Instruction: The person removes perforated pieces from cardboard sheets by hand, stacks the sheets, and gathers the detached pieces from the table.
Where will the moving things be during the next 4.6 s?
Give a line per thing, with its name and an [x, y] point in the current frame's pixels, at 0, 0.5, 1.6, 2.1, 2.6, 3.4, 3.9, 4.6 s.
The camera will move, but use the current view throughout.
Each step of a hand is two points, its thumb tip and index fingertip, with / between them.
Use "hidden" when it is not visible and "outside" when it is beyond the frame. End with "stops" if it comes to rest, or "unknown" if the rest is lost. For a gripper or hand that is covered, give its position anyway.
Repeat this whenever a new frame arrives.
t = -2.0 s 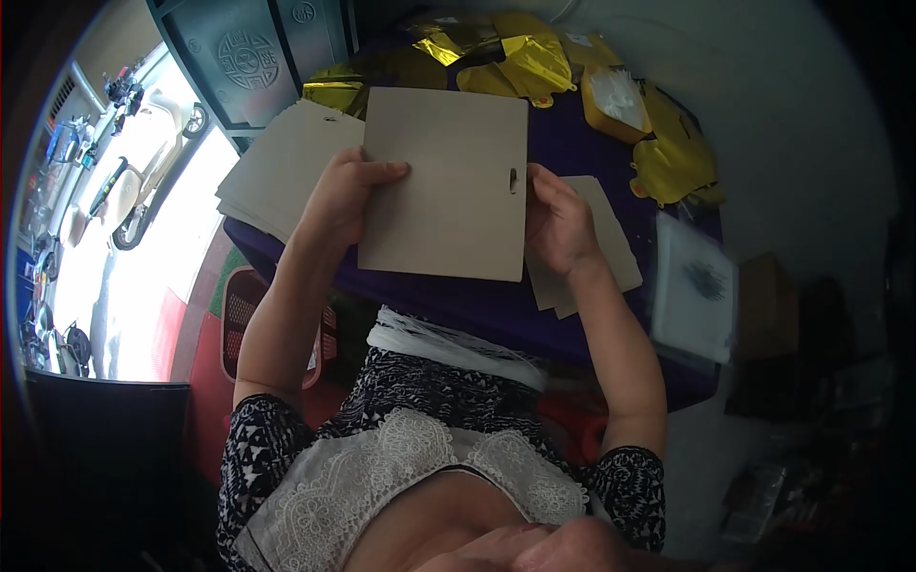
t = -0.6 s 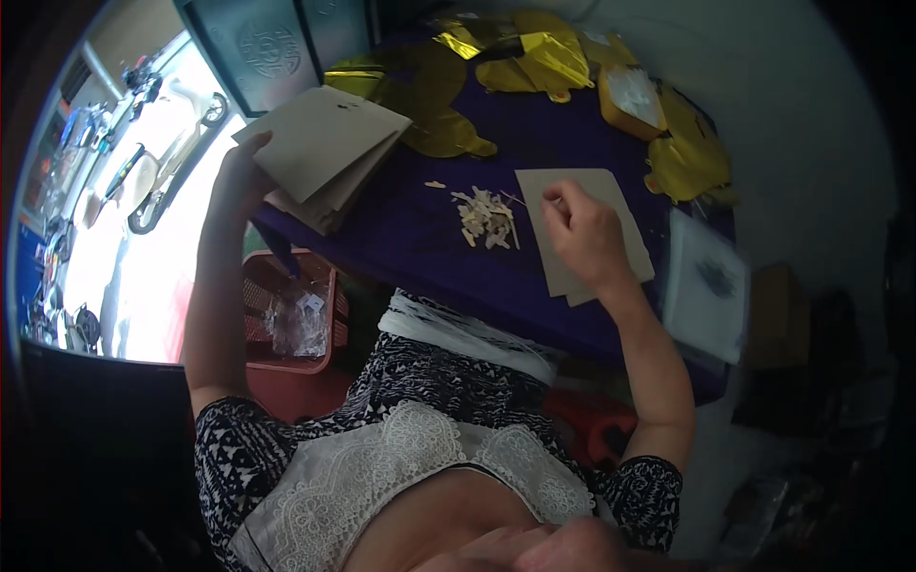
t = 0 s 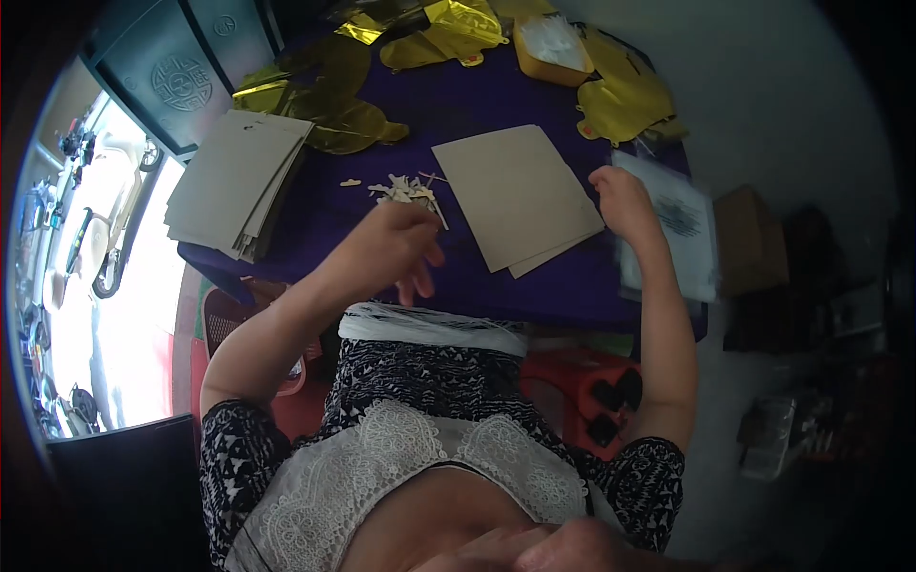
cardboard sheets with hang slot: [515, 194] [520, 192] [558, 123] [558, 146] [506, 135] [358, 171] [358, 182] [355, 168]
left hand: [431, 229]/[439, 232] [483, 221]/[479, 225] [470, 154]/[445, 138] [493, 169]/[507, 143] [461, 143]/[472, 125] [310, 178]/[318, 151] stops
right hand: [603, 180]/[596, 178] [589, 180]/[585, 182] [624, 135]/[612, 135] [600, 163]/[597, 135] [569, 144]/[549, 127] [443, 151]/[447, 159] [441, 149]/[451, 153] [442, 165]/[418, 158]

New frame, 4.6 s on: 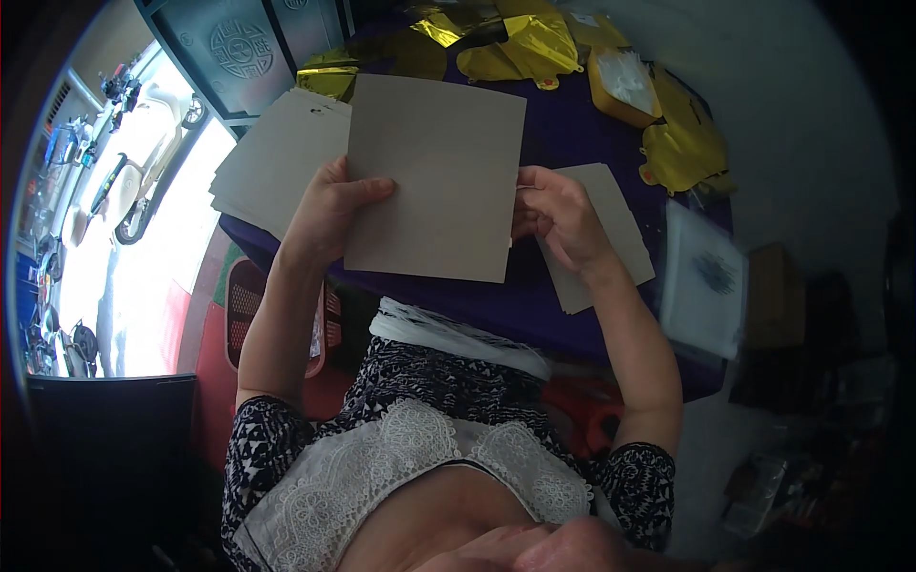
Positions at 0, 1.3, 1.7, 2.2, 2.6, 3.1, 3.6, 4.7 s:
cardboard sheets with hang slot: [434, 179] [447, 186] [346, 141] [391, 165] [397, 171] [316, 143] [281, 142] [286, 158]
left hand: [391, 180]/[398, 160] [397, 190]/[407, 164] [305, 156]/[308, 140] [342, 175]/[352, 156] [346, 182]/[354, 154] [269, 149]/[275, 142] [246, 150]/[244, 147] [541, 322]/[564, 272]
right hand: [522, 195]/[498, 181] [507, 185]/[488, 178] [503, 196]/[498, 188] [491, 196]/[497, 200] [494, 202]/[502, 211] [491, 197]/[491, 194] [498, 239]/[495, 240] [643, 224]/[639, 216]

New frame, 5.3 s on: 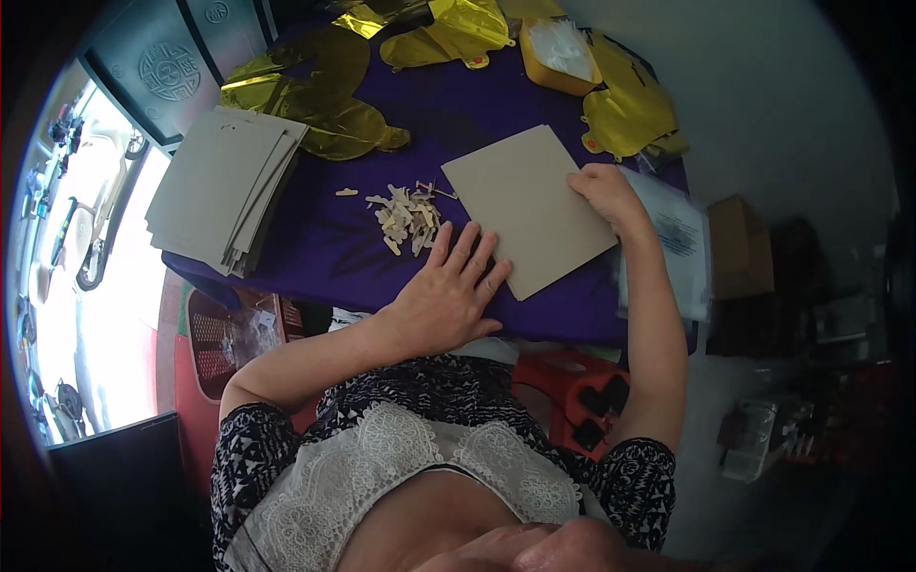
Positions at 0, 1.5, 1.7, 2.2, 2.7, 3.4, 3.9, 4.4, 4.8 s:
cardboard sheets with hang slot: [530, 209] [508, 92] [506, 91] [523, 108] [514, 102] [451, 145] [407, 173] [422, 180] [399, 180]
left hand: [495, 327]/[506, 263] [448, 95]/[461, 81] [446, 95]/[459, 81] [452, 110]/[465, 79] [455, 105]/[467, 75] [408, 137]/[421, 121] [372, 164]/[384, 151] [386, 186]/[399, 166] [362, 176]/[373, 158]
right hand: [569, 178]/[574, 191] [475, 242]/[487, 198] [559, 177]/[586, 146] [575, 130]/[592, 97] [564, 115]/[557, 96] [543, 140]/[515, 126] [480, 185]/[465, 164] [482, 182]/[470, 159] [492, 169]/[473, 181]

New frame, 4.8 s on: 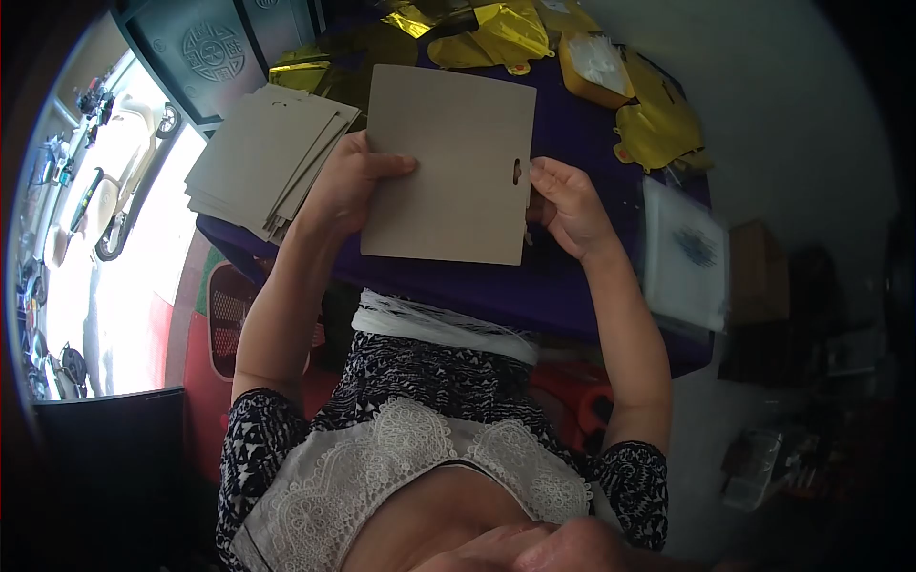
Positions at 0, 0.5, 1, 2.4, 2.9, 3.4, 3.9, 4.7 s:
cardboard sheets with hang slot: [448, 164] [448, 174] [452, 185] [439, 158] [394, 144] [254, 141] [258, 154] [258, 154]
left hand: [410, 159]/[422, 144] [409, 163]/[421, 145] [417, 169]/[427, 154] [401, 150]/[408, 138] [350, 146]/[355, 128] [217, 134]/[221, 136] [250, 200]/[258, 177] [382, 215]/[389, 168]
right hand: [533, 165]/[514, 175] [527, 177]/[532, 186] [538, 173]/[545, 184] [525, 201]/[529, 212] [556, 179]/[559, 177] [549, 210]/[540, 197] [658, 236]/[653, 217] [632, 223]/[627, 220]

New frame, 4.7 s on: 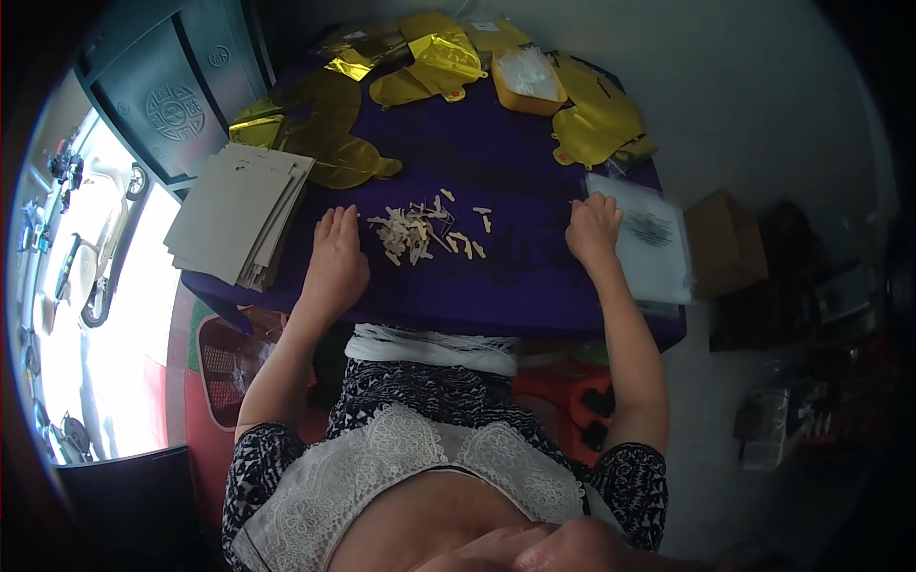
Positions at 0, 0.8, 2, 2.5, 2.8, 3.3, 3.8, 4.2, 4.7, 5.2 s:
left hand: [349, 252]/[349, 208] [383, 252]/[399, 206] [368, 256]/[389, 218] [372, 255]/[390, 222] [373, 254]/[393, 226] stops
right hand: [580, 220]/[575, 218] [591, 221]/[584, 206] [592, 221]/[583, 209] [588, 219]/[589, 209] [586, 221]/[584, 206] [588, 218]/[587, 204] [592, 208]/[588, 201] [591, 206]/[587, 202] [576, 220]/[566, 196] [524, 214]/[552, 183]

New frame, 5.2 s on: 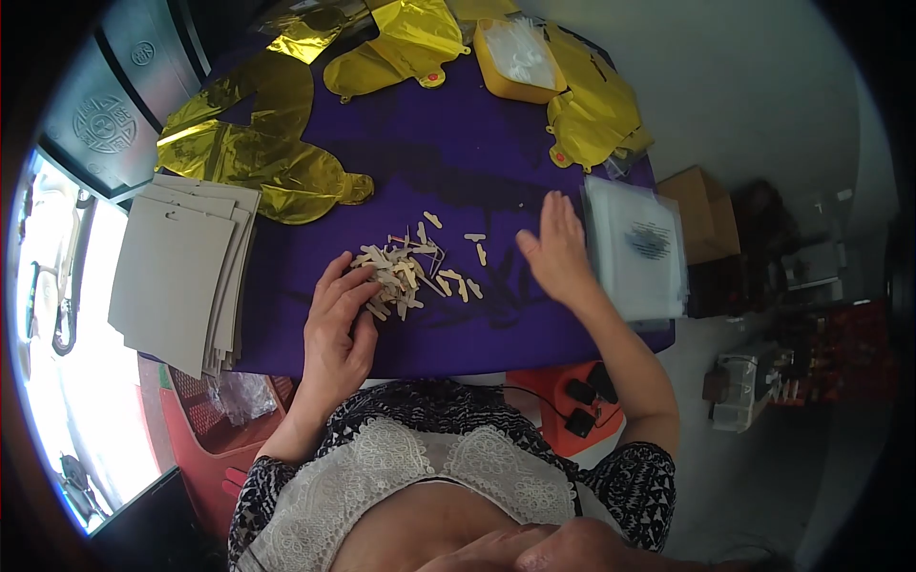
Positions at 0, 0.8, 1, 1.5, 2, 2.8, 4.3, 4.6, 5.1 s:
pile of small cardboard punch-outs: [402, 273] [402, 273] [402, 273] [402, 273] [402, 273] [402, 273] [412, 270] [421, 276] [421, 276]
right hand: [521, 233]/[552, 195] [472, 251]/[478, 192] [507, 145]/[495, 115] [481, 100]/[482, 103] [499, 143]/[495, 139] [496, 172]/[469, 155] [420, 287]/[447, 221] [459, 269]/[496, 207] [455, 304]/[487, 231]

